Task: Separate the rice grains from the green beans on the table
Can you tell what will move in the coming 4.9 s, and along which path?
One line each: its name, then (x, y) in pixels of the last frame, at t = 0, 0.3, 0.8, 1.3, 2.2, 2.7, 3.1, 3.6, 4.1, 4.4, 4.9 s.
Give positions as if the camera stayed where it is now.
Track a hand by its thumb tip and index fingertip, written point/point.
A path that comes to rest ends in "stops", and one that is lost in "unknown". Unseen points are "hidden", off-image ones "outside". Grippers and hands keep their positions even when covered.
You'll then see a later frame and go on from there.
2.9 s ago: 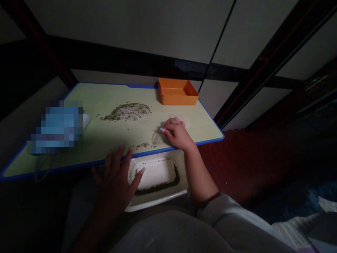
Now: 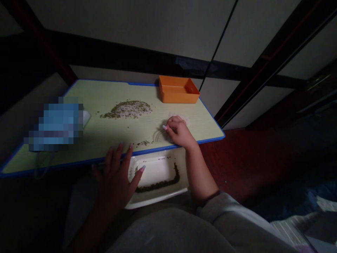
clear plastic fork: (158, 133) (157, 134) (159, 131) (157, 133) (157, 134) (156, 133) (156, 135) (154, 137) stops
right hand: (163, 127)/(165, 133) (162, 128)/(164, 135) (165, 126)/(166, 132) (162, 127)/(163, 133) (163, 128)/(164, 134) (162, 128)/(163, 133) (161, 128)/(163, 134) (159, 130)/(162, 137) stops

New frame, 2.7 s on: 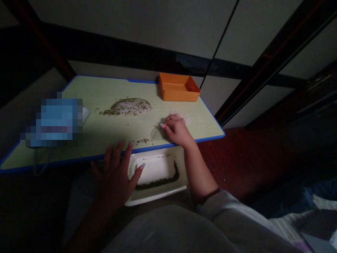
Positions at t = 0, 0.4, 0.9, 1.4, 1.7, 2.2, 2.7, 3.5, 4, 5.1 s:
clear plastic fork: (156, 131) (156, 133) (154, 134) (152, 135) (152, 135) (152, 134) (154, 132) (153, 129) (175, 115) (152, 123)
right hand: (162, 125)/(163, 131) (161, 126)/(163, 132) (159, 128)/(162, 135) (156, 129)/(159, 135) (156, 129)/(159, 135) (157, 129)/(161, 136) (159, 127)/(162, 132) (160, 124)/(162, 128) (180, 113)/(179, 118) (162, 118)/(163, 124)

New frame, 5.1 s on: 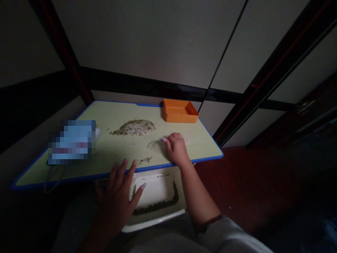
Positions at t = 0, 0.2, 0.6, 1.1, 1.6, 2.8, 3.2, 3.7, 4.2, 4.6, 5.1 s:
clear plastic fork: (156, 143) (148, 152) (137, 156) (145, 150) (154, 147) (166, 144) (163, 145) stops
left hand: (138, 182)/(135, 164) (139, 183)/(131, 164) (138, 183)/(125, 163) stops
right hand: (165, 139)/(165, 144) (155, 147)/(158, 153) (142, 153)/(148, 155) (149, 147)/(154, 148) (159, 144)/(163, 146) (171, 139)/(173, 143) (168, 140)/(170, 144) (169, 142)/(171, 147) (172, 142)/(173, 147) (171, 144)/(172, 149) (170, 143)/(171, 148)

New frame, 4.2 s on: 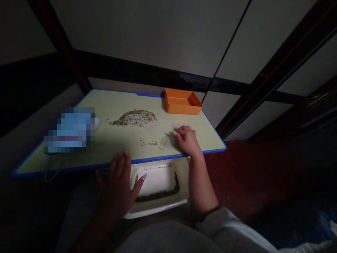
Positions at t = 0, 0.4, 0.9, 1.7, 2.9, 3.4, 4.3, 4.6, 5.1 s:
clear plastic fork: (167, 138) (167, 140) (165, 139) (164, 139) (150, 144) (149, 146) (149, 147) (149, 147) (162, 135)
right hand: (174, 133)/(175, 139) (172, 135)/(174, 141) (171, 135)/(173, 140) (170, 134)/(171, 139) (154, 140)/(159, 142) (153, 141)/(157, 145) (153, 142)/(158, 145) (154, 142)/(158, 145) (170, 131)/(171, 139)

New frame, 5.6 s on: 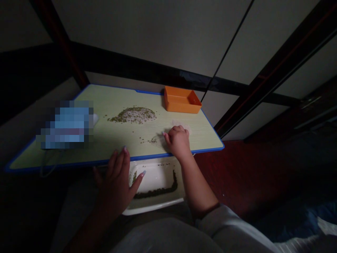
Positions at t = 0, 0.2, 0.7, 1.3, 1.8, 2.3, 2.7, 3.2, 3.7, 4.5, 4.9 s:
clear plastic fork: (160, 136) (162, 134) (165, 134) (171, 131) (167, 132) (165, 132) (163, 132) (162, 132) (162, 132) (160, 133) (169, 129)
right hand: (164, 134)/(167, 139) (167, 132)/(170, 137) (171, 132)/(173, 136) (179, 129)/(178, 135) (174, 128)/(175, 135) (172, 129)/(173, 135) (171, 129)/(172, 135) (170, 130)/(171, 136) (169, 130)/(170, 137) (168, 131)/(169, 136) (176, 127)/(177, 132)

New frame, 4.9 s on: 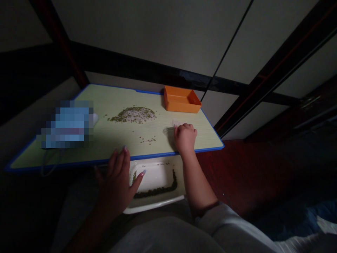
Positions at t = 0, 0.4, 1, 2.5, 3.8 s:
clear plastic fork: (169, 129) (167, 127) (158, 130) (160, 133) (158, 137)
right hand: (176, 127)/(176, 131) (177, 125)/(176, 132) (164, 127)/(166, 131) (166, 131)/(168, 135) (163, 133)/(166, 139)

